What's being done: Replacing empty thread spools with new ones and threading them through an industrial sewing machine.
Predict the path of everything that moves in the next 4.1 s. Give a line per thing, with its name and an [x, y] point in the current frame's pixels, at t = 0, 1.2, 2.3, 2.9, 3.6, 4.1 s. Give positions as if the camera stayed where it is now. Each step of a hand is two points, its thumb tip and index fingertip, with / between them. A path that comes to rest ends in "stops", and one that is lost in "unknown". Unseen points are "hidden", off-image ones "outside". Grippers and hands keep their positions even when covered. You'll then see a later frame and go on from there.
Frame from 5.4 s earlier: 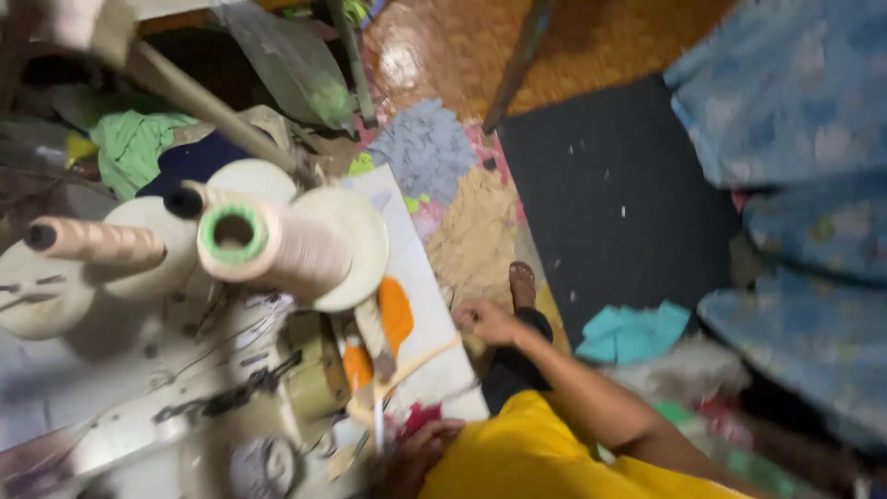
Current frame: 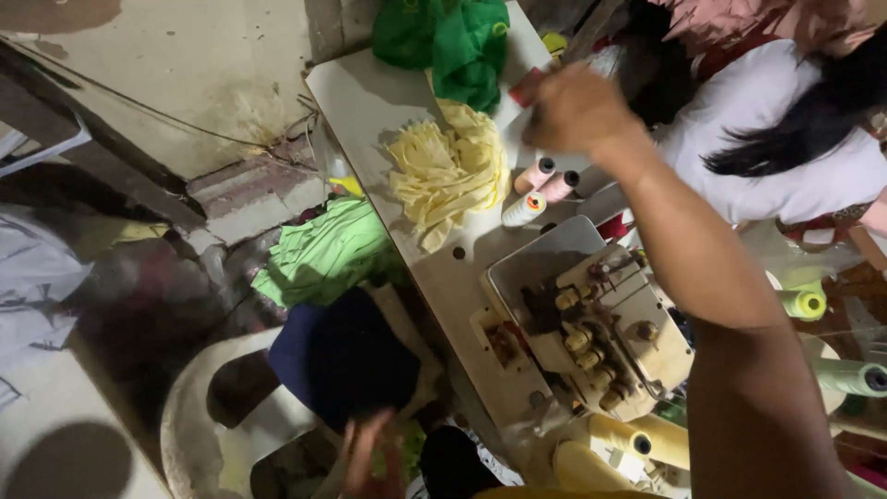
white thread spool with grey core: hidden [471, 312] [431, 347] [427, 365] [421, 369] [388, 434]
white thread spool with red and yellow label: [524, 209] [494, 264] [455, 313] [445, 326] [442, 330] [402, 398]
pale lavender thread spool: hidden [649, 206] [628, 211] [623, 207] [630, 211] [653, 210]
left hand: [388, 436]/[390, 415] [503, 344]/[495, 302] [461, 362]/[460, 327] [454, 380]/[453, 345] [451, 383]/[451, 348] [426, 459]/[420, 416]
right hand: [528, 134]/[518, 96] [492, 289]/[491, 266] [645, 187]/[665, 204] [629, 216]/[637, 180] [623, 217]/[639, 181] [648, 208]/[646, 159]

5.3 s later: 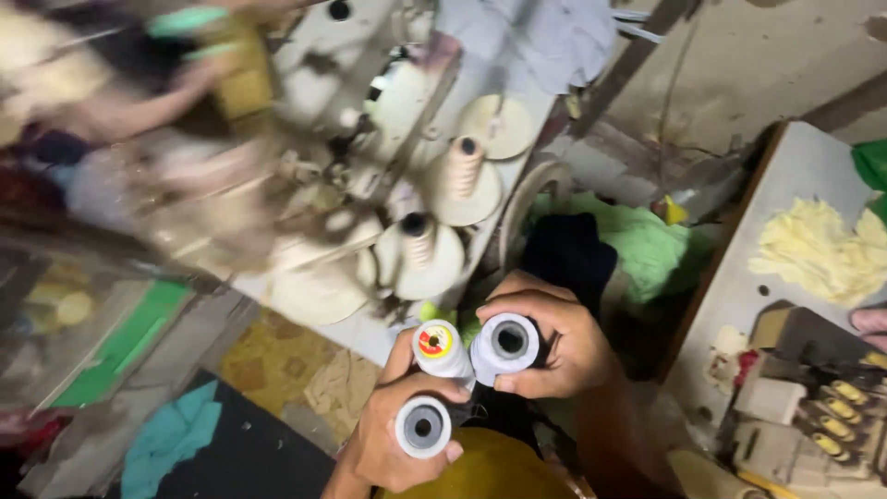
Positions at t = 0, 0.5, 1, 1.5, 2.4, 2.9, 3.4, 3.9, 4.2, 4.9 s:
white thread spool with grey core: [423, 427] outside [108, 488] [25, 323] [74, 233] [149, 261] [179, 282] [192, 245] [225, 250] [236, 249]
white thread spool with red and yellow label: [439, 349] [156, 437] [106, 420] [64, 278] [103, 199] [175, 235] [226, 276] [258, 284] [265, 280] [257, 277]
pale lavender thread spool: [503, 347] [340, 403] [243, 404] [190, 347] [252, 318] [288, 297] [300, 302] stops
left hand: [458, 447]/[464, 399] outside/[253, 452] [198, 477]/[187, 434] [112, 360]/[122, 330] [123, 280]/[145, 242] [175, 298]/[208, 271] [201, 311]/[221, 297] [219, 270]/[227, 248] [249, 274]/[257, 249] [195, 249]/[206, 238]
right hand: [494, 382]/[482, 315] [297, 454]/[307, 378] [197, 441]/[196, 390] [141, 362]/[163, 320] [216, 312]/[247, 294] [261, 284]/[291, 282] [238, 301]/[261, 294] [259, 289]/[291, 285] [264, 288]/[302, 284] [280, 378]/[300, 358]

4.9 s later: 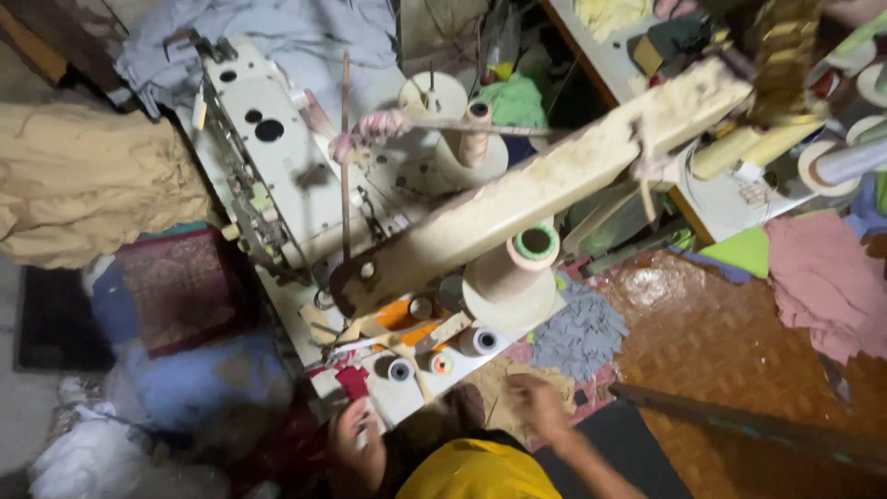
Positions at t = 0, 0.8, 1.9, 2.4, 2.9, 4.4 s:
left hand: [369, 417]/[362, 402] [448, 124]/[448, 109] [474, 88]/[490, 80] [469, 87]/[495, 84] [448, 88]/[477, 84] [761, 261]/[749, 249]
right hand: [516, 405]/[506, 381] [477, 94]/[466, 63] [488, 119]/[477, 126] [473, 126]/[473, 131] [485, 120]/[474, 136] [561, 131]/[555, 151]

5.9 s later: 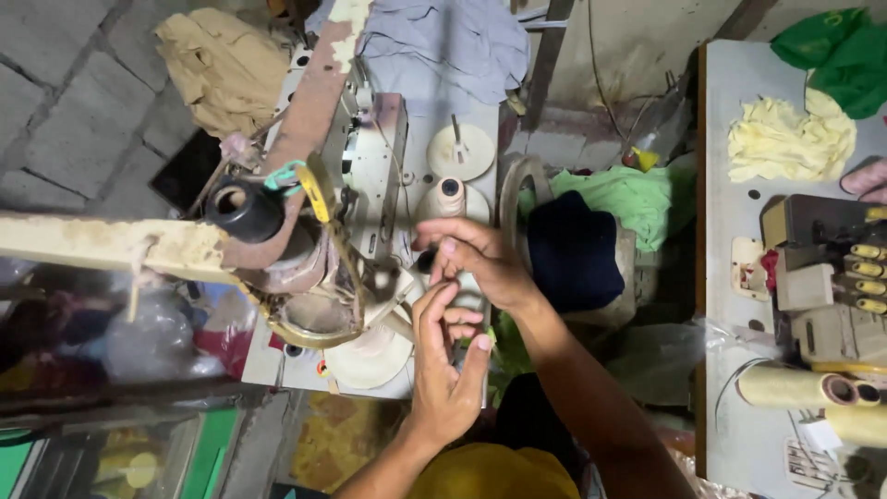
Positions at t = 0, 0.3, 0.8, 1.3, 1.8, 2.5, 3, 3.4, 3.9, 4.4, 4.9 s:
slim peach thread spool with black core: hidden hidden hidden hidden hidden hidden [445, 235] [436, 266] [423, 277] [532, 272] [492, 252]
slim peach thread spool with black core: [448, 200] [448, 200] [448, 200] [448, 200] [448, 200] [448, 200] [448, 200] [448, 200] [448, 200] [448, 200] [461, 181]
left hand: [481, 338]/[455, 287] [477, 316]/[452, 276] [449, 233]/[459, 212] [444, 233]/[475, 238] [414, 222]/[423, 206] [428, 229]/[454, 236] [453, 238]/[386, 238] [458, 265]/[402, 263] [449, 278]/[427, 275] [556, 274]/[529, 245] [493, 260]/[470, 235]
right hand: [442, 245]/[420, 229] [416, 236]/[397, 208] [459, 236]/[447, 243] [453, 251]/[477, 264] [440, 223]/[437, 243] [451, 243]/[466, 265] [485, 236]/[476, 255] [509, 255]/[499, 279] [557, 166]/[545, 174] [566, 229]/[564, 252] [453, 185]/[451, 149]

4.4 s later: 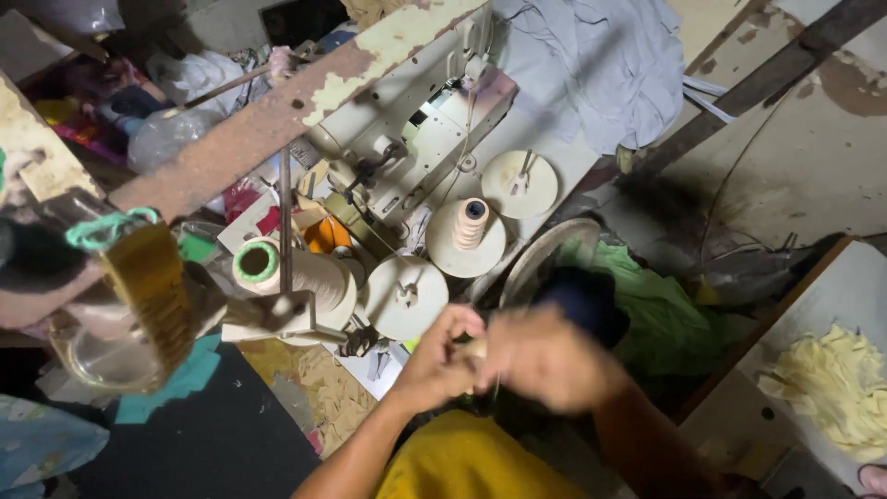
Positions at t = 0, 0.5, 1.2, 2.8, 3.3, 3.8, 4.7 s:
slim peach thread spool with black core: [468, 356] [449, 311] [511, 343] hidden hidden hidden hidden
slim peach thread spool with black core: [470, 225] [483, 221] [542, 341] hidden hidden hidden hidden
left hand: [486, 376]/[484, 332] [439, 322]/[446, 279] [515, 377]/[520, 328] [269, 345]/[251, 330] [257, 290]/[240, 276] [246, 307]/[276, 255] [294, 291]/[293, 277]
right hand: [494, 371]/[481, 385] [459, 227]/[480, 194] [522, 355]/[537, 330] unknown

